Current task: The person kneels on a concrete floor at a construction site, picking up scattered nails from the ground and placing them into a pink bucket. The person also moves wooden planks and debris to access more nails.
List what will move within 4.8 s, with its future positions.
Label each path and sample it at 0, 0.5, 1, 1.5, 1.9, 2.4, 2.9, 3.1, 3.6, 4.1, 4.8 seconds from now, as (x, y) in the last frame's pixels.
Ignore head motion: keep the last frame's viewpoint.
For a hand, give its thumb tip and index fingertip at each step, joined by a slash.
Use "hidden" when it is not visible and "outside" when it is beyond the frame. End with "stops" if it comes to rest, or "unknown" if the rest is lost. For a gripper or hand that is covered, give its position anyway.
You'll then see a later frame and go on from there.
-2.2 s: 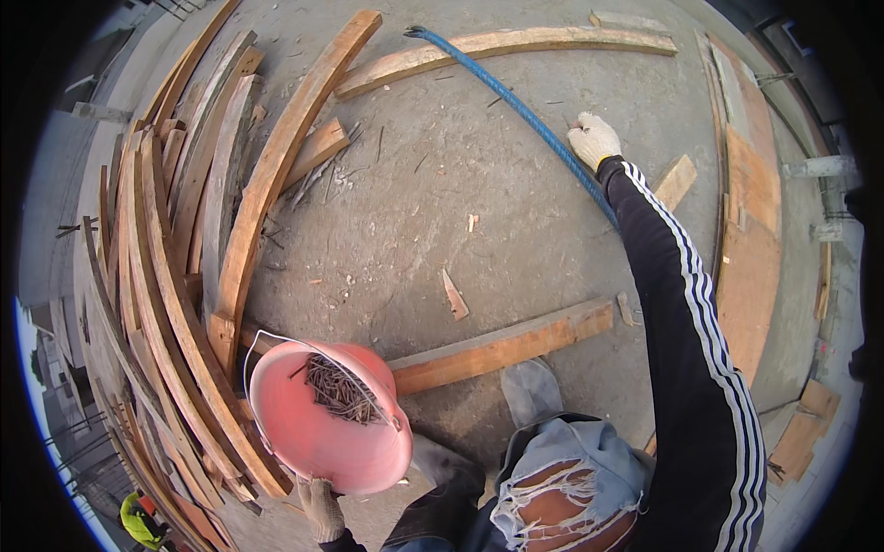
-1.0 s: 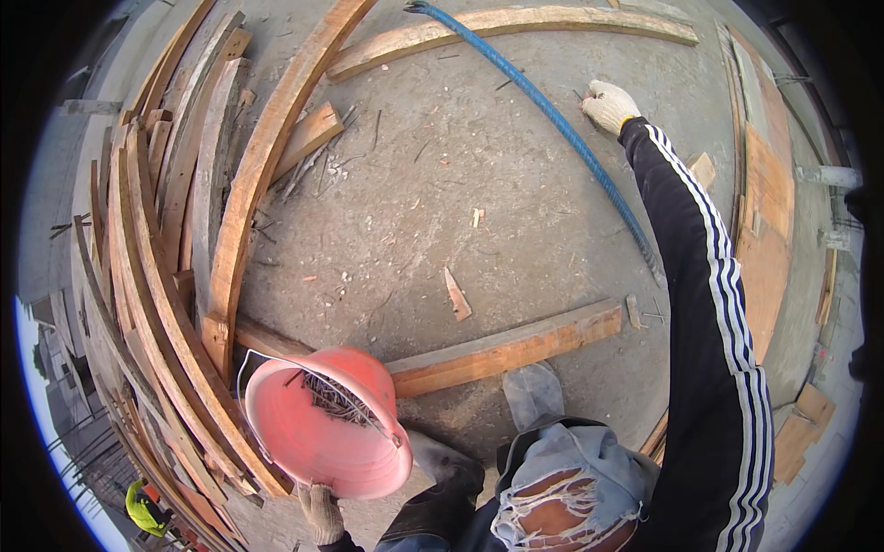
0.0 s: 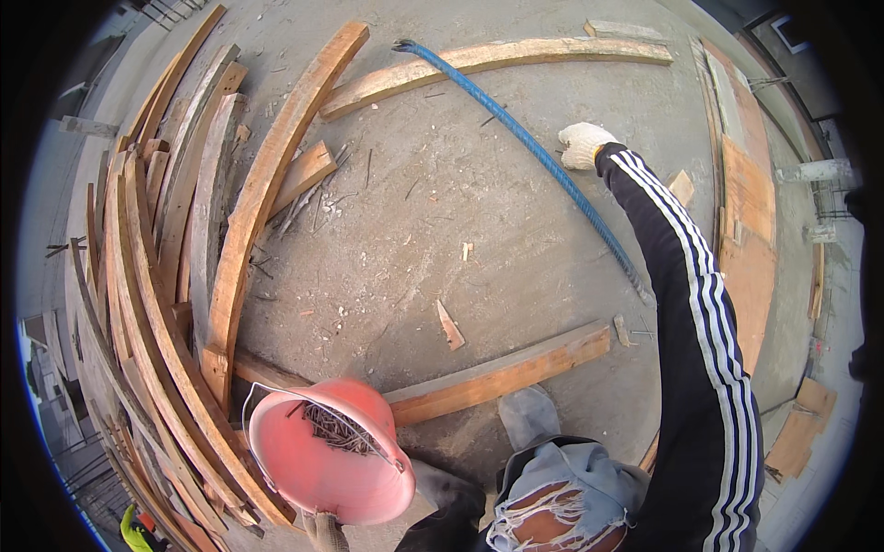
pink bucket: (331, 451) (334, 451) (334, 448) (340, 447) (337, 455) (347, 464) (357, 465) (357, 465) (359, 457) (357, 446) (364, 452)
blue crowbar: (541, 155) (541, 155) (541, 155) (528, 138) (542, 105) stops
rusty nail: (561, 149) (561, 154) (338, 427) hidden hidden hidden hidden hidden hidden hidden hidden
left hand: (322, 511)/(300, 490) (323, 509)/(303, 487) (322, 506)/(309, 489) (322, 505)/(312, 490) (323, 515)/(315, 504) (330, 523)/(321, 512) (335, 529)/(328, 519) (334, 527)/(327, 518) (342, 521)/(339, 512) (341, 515)/(332, 500) (345, 517)/(330, 498)
right hand: (571, 156)/(569, 147) (574, 157)/(571, 149) (397, 404)/(353, 369) (534, 154)/(550, 150) (498, 130)/(492, 112) (446, 111)/(446, 97) (449, 111)/(450, 100) (423, 108)/(426, 95) (380, 128)/(391, 118) (342, 207)/(338, 194) (354, 200)/(360, 184)

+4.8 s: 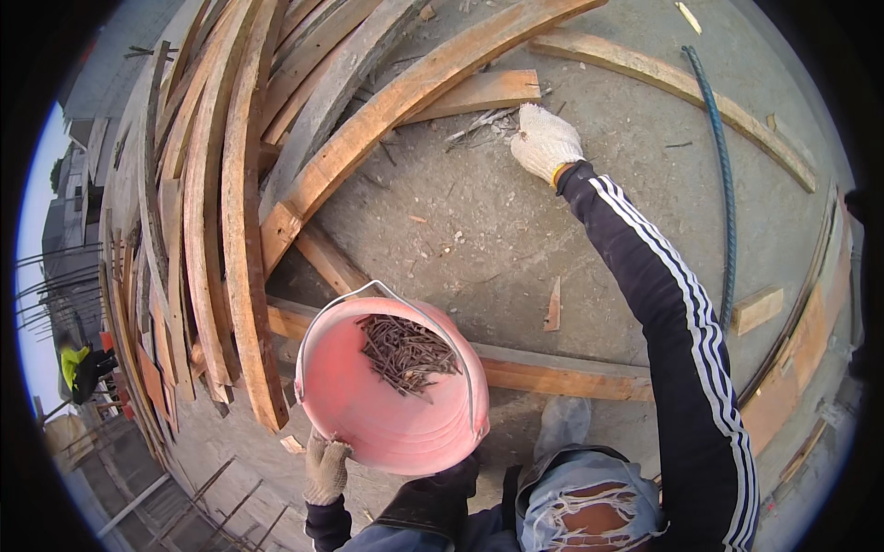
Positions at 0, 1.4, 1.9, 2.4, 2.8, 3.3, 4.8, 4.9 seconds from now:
short flat wooden block: (475, 94) (475, 94) (459, 139) (393, 270) stops
thin cement-coated rod: (479, 124) (479, 124) (479, 124) (479, 124) (490, 167) (515, 255) stops
thin cement-coated rod: hidden (484, 160) (484, 160) (484, 160) (472, 161) (477, 248) stops
long rusty nail: (559, 109) (559, 109) (559, 109) (559, 109) (559, 109) (559, 109) (532, 126) (532, 119)
right hand: (520, 137)/(529, 125) (533, 173)/(544, 156) (490, 181)/(509, 132) (528, 154)/(522, 132) (527, 185)/(520, 162) (494, 165)/(494, 146) (565, 128)/(556, 114) (569, 128)/(561, 114)

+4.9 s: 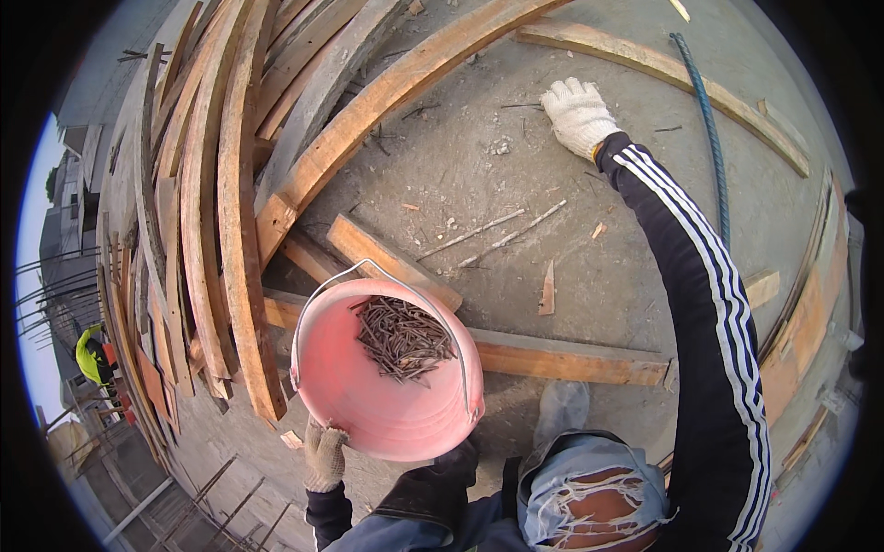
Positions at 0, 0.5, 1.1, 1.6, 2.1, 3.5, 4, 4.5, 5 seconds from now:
pink bucket: (387, 368) (387, 371) (391, 365) (390, 360) (409, 364) (424, 391) (408, 376) (410, 350) (405, 344)
long rusty nail: (521, 106) (509, 109) (494, 115) (467, 127) hidden hidden hidden hidden hidden
bunch of rusty nails: hidden hidden hidden hidden hidden (475, 181) (476, 176) (480, 161) (448, 196)
left hand: (334, 428)/(323, 401) (335, 432)/(324, 406) (339, 429)/(333, 404) (339, 424)/(333, 397) (350, 431)/(343, 401) (359, 453)/(353, 427) (345, 440)/(343, 417) (351, 417)/(347, 386) (346, 410)/(345, 384)
right hand: (558, 114)/(550, 101) (531, 125)/(521, 107) (531, 128)/(530, 115) (473, 178)/(491, 150) (398, 175)/(394, 145) (501, 174)/(490, 159) (495, 190)/(501, 162) (505, 172)/(511, 158) (464, 210)/(457, 143)

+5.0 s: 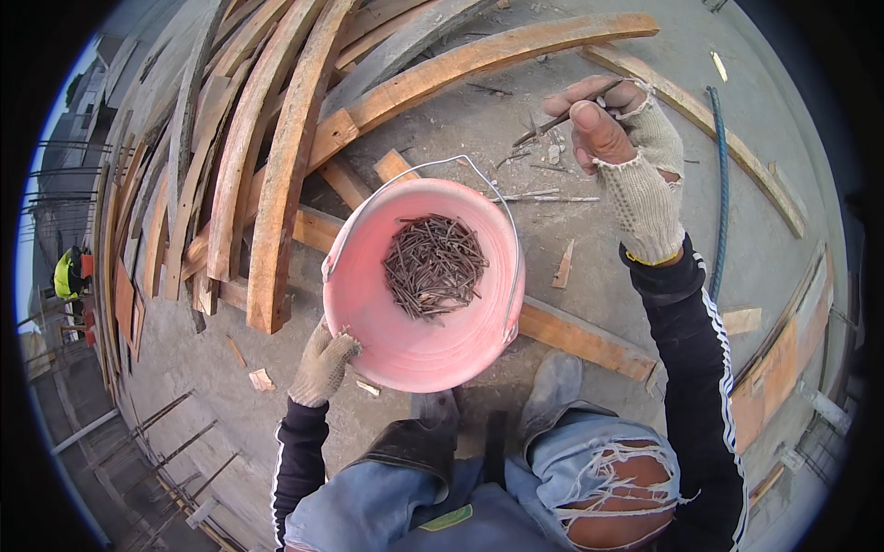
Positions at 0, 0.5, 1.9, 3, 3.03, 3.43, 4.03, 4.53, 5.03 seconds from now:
right hand: (569, 130)/(560, 94) (535, 126)/(544, 118) (531, 160)/(524, 147) (555, 140)/(562, 135) (555, 139)/(561, 132) (566, 140)/(571, 134) (556, 109)/(560, 107) (567, 187)/(570, 171) (578, 187)/(580, 173)

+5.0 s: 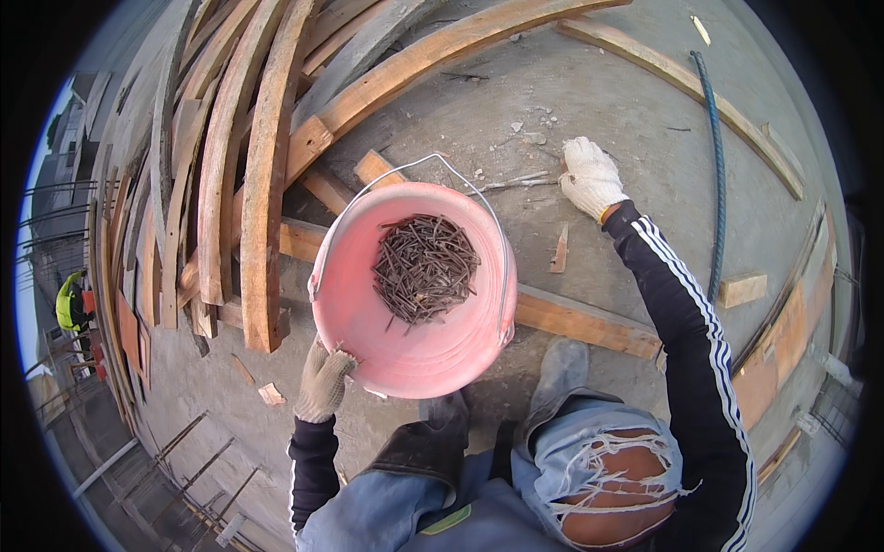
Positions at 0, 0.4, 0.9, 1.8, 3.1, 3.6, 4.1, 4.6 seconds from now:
pink bucket: (414, 290) (402, 293) (391, 296) (384, 315) (445, 317) (454, 324) (453, 321) (436, 311)
left hand: (341, 353)/(338, 328) (335, 357)/(331, 329) (326, 353)/(326, 332) (324, 372)/(322, 354) (375, 382)/(363, 358) (380, 385)/(368, 354) (376, 386)/(367, 360) (365, 382)/(361, 359)
right hand: (568, 166)/(568, 152) (539, 205)/(543, 186) (612, 162)/(616, 150) (667, 123)/(678, 129) (392, 162)/(381, 151) (358, 168)/(347, 153) (397, 139)/(405, 134) (386, 148)/(389, 136)

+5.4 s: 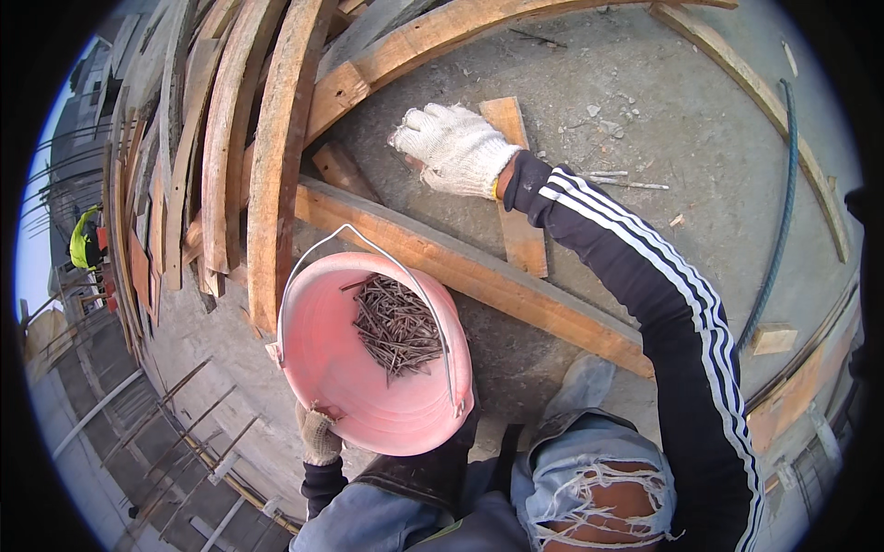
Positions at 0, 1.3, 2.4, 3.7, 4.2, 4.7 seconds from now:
pink bucket: (376, 353) (336, 390) (337, 394) (337, 394) (337, 394) (343, 387)
short thick wooden beam: (345, 174) (373, 220) (515, 307) stops
long dark nail: (537, 37) (537, 37) (537, 37) (570, 54) (564, 59) (567, 66)
left hand: (317, 410)/(306, 387) (329, 429)/(336, 423) (354, 209)/(336, 199) (377, 244)/(363, 232) (308, 388)/(299, 382) (336, 433)/(339, 426)
right hand: (423, 165)/(402, 145) (412, 296)/(386, 264) (403, 164)/(406, 147) (579, 63)/(583, 56) (575, 67)/(583, 61) (574, 82)/(581, 83)

